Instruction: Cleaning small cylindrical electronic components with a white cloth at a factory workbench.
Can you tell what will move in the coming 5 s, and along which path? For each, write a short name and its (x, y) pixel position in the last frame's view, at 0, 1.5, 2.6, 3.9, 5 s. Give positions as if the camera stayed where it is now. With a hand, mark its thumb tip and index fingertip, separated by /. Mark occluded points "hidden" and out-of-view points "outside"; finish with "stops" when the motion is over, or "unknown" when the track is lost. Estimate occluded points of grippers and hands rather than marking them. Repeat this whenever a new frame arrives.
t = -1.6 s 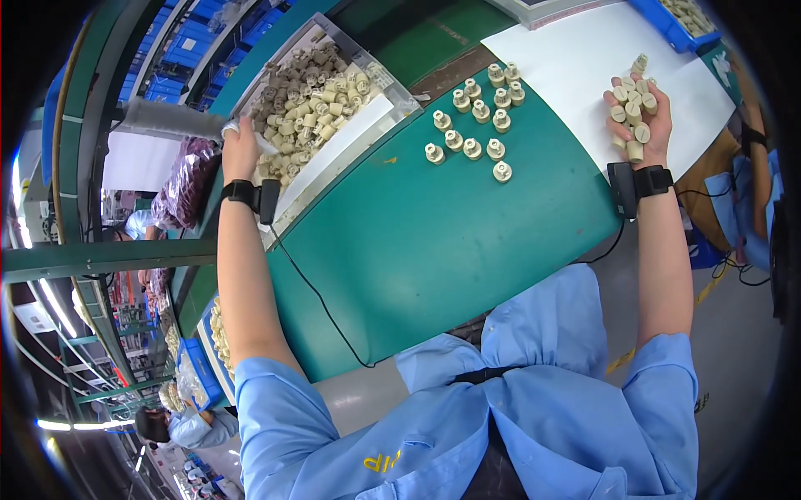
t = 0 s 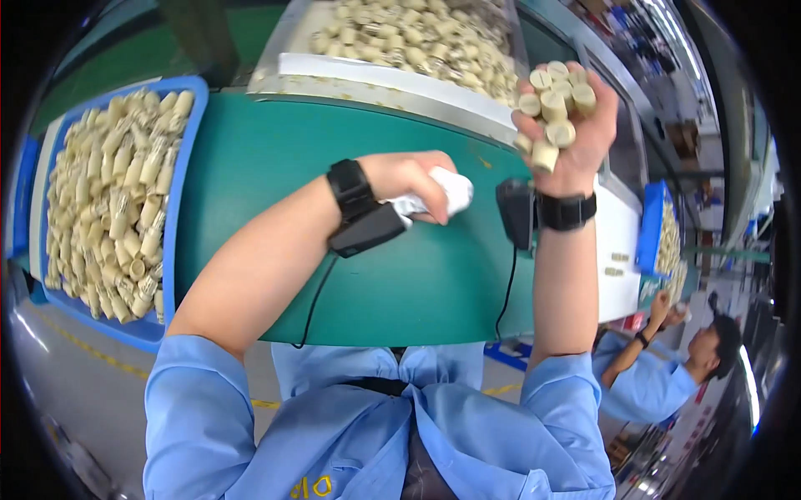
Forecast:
white cloth: (444, 192) (457, 197) (454, 195) (424, 196) (429, 201)
bunch of cream cylindrical components: (545, 234) (545, 234) (545, 234) (545, 234) (541, 214)
left hand: (442, 212)/(431, 211) (453, 223)/(449, 219) (454, 220)/(452, 218) (419, 216)/(418, 212) (422, 224)/(414, 219)
right hand: (595, 80)/(566, 67) outside (401, 33)/(411, 13) (536, 244)/(572, 213) (530, 215)/(550, 201)

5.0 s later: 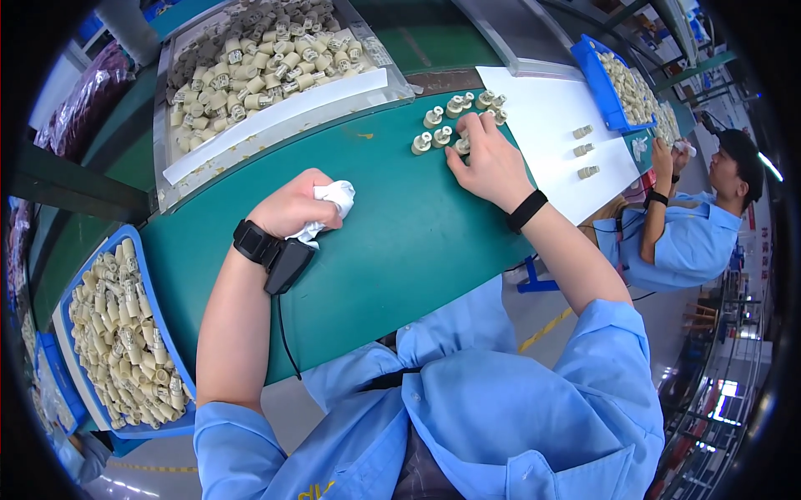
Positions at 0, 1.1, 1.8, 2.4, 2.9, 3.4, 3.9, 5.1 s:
white cloth: (332, 200) (329, 202) (336, 202) (344, 201) (352, 192) (347, 191) (336, 196) (338, 188)
bunch of cream cylindrical components: (466, 142) (506, 183) (500, 148) (473, 123) hidden hidden hidden hidden
bunch of cream cylindrical components: (432, 132) (432, 132) (432, 132) (432, 132) (432, 132) (432, 132) (432, 132) (338, 19)
left hand: (336, 222)/(330, 222) (334, 222)/(325, 221) (337, 225)/(324, 225) (347, 223)/(336, 225) (354, 215)/(348, 218) (353, 214)/(346, 215) (340, 218)/(331, 219) (342, 212)/(334, 213)
right hand: (453, 150)/(464, 126) (505, 186)/(512, 177) (484, 151)/(497, 146) (442, 126)/(454, 119) outside outside (470, 85)/(471, 53) outside/(318, 10)

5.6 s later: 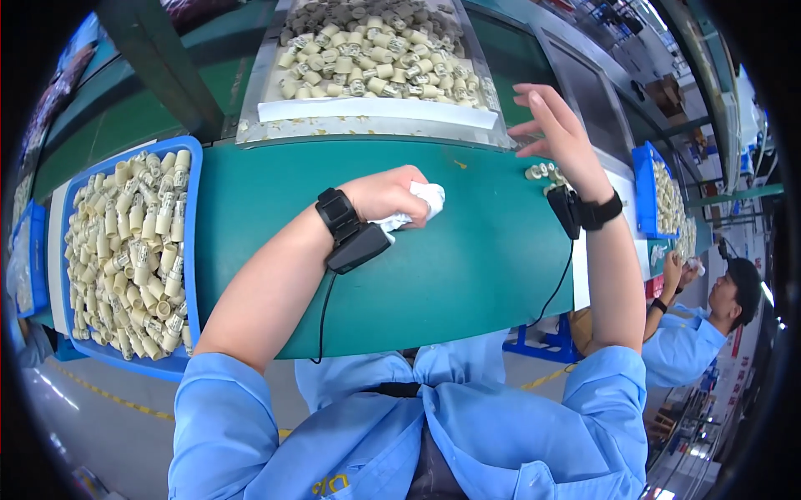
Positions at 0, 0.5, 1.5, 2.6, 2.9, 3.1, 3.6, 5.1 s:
white cloth: (425, 200) (421, 198) (426, 201) (444, 203) (443, 201) (437, 205) (411, 203) (419, 210)
bunch of cream cylindrical components: (546, 175) (546, 175) (559, 161) outside hidden hidden hidden hidden
left hand: (422, 221)/(414, 221) (416, 218)/(409, 219) (421, 223)/(414, 222) (440, 224)/(433, 223) (439, 224)/(431, 224) (435, 226)/(426, 229) (410, 227)/(403, 222) (417, 235)/(405, 231)
right hand: (535, 94)/(518, 92) (578, 170)/(594, 151) (569, 127)/(554, 143) outside outside (551, 40)/(494, 38) (598, 238)/(569, 239) (578, 187)/(552, 196)

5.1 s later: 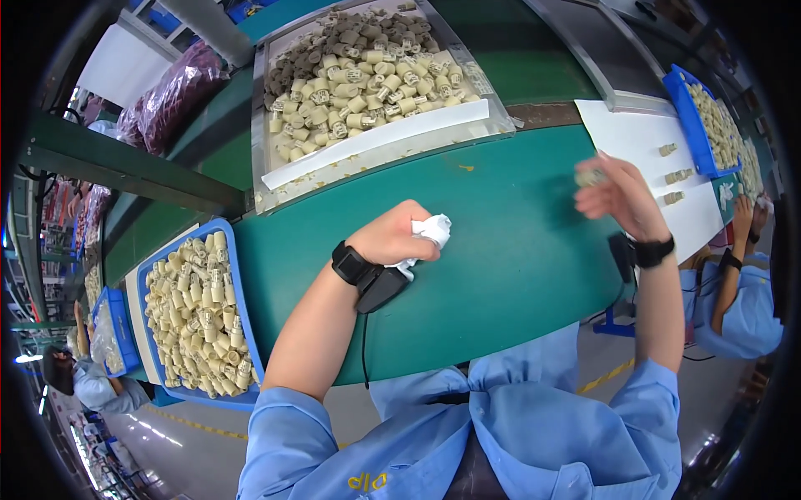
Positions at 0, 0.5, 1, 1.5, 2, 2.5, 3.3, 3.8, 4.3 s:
white cloth: (431, 231) (429, 234) (430, 237) (432, 240) (429, 241) (429, 242) (432, 227) (447, 204) (450, 213)
single cream cylindrical component: (588, 179) (547, 148) (544, 151) (544, 152) (539, 155) (539, 156) (531, 212) stops
left hand: (434, 256)/(421, 255) (432, 259)/(417, 256) (431, 263)/(413, 258) (432, 265)/(415, 259) (426, 261)/(411, 255) (425, 262)/(410, 255) (443, 256)/(426, 257) (467, 214)/(460, 214) (468, 229)/(463, 223)
right hand: (603, 151)/(581, 169) (549, 126)/(540, 149) (544, 134)/(538, 152) (550, 127)/(540, 149) (545, 128)/(543, 149) (545, 130)/(541, 150) (561, 131)/(547, 148) (503, 142)/(495, 162) (534, 197)/(538, 189)

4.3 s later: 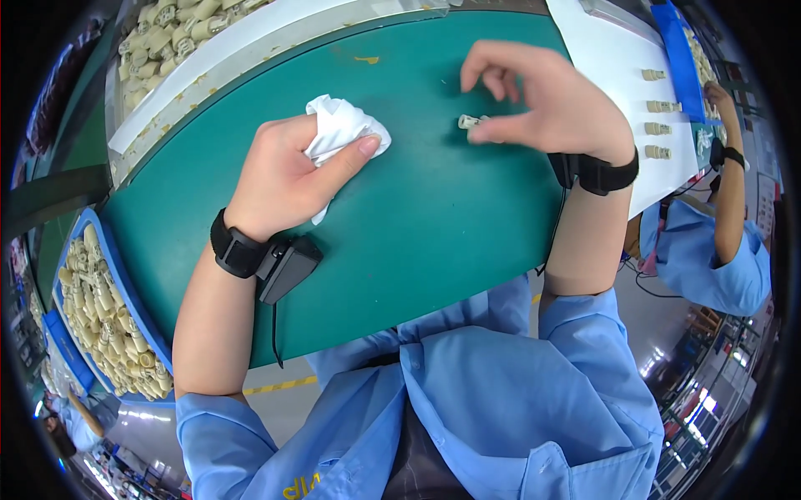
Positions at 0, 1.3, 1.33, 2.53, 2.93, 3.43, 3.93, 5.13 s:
white cloth: (343, 129) (352, 124) (352, 125) (345, 135) (312, 120) (308, 134) (326, 147) (320, 142)
left hand: (371, 149)/(365, 140) (375, 146)/(372, 137) (374, 145)/(372, 137) (357, 158)/(341, 150) (347, 134)/(323, 127) (335, 140)/(332, 106) (331, 117)/(375, 119) (324, 123)/(364, 113)
right hand: (477, 99)/(484, 88) (453, 56)/(448, 1) (442, 65)/(435, 6) (390, 137)/(367, 83) (391, 110)/(367, 79) (396, 112)/(365, 63) (371, 142)/(344, 53) (372, 124)/(383, 40)

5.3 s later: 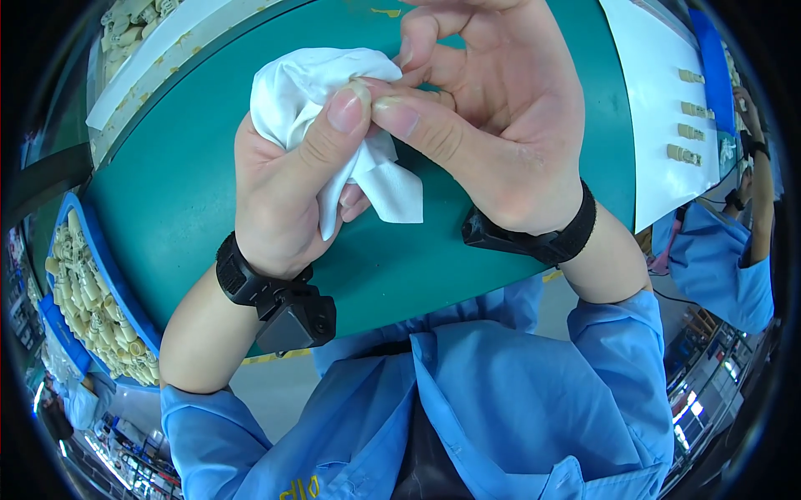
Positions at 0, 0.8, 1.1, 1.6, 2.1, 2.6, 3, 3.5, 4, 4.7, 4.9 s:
white cloth: (325, 110) (313, 112) (319, 115) (314, 117) (302, 107) (327, 115) (313, 92) (301, 93) (283, 106) (279, 110) (286, 110)
left hand: (333, 87)/(388, 78) (338, 101)/(371, 73) (334, 98)/(376, 80) (344, 104)/(377, 69) (338, 121)/(338, 93) (351, 137)/(343, 124) (354, 110)/(340, 94) (348, 81)/(327, 69) (252, 102)/(290, 65) (252, 76)/(283, 52) (266, 64)/(291, 51)
right hand: (404, 91)/outside (400, 119)/(401, 9) (404, 104)/(402, 7) (425, 88)/(388, 18) (385, 116)/(365, 39) (391, 118)/(370, 74) (414, 55)/(379, 50) (421, 70)/(384, 45) (419, 102)/(386, 56) (573, 107)/(564, 90) (701, 183)/(699, 171)

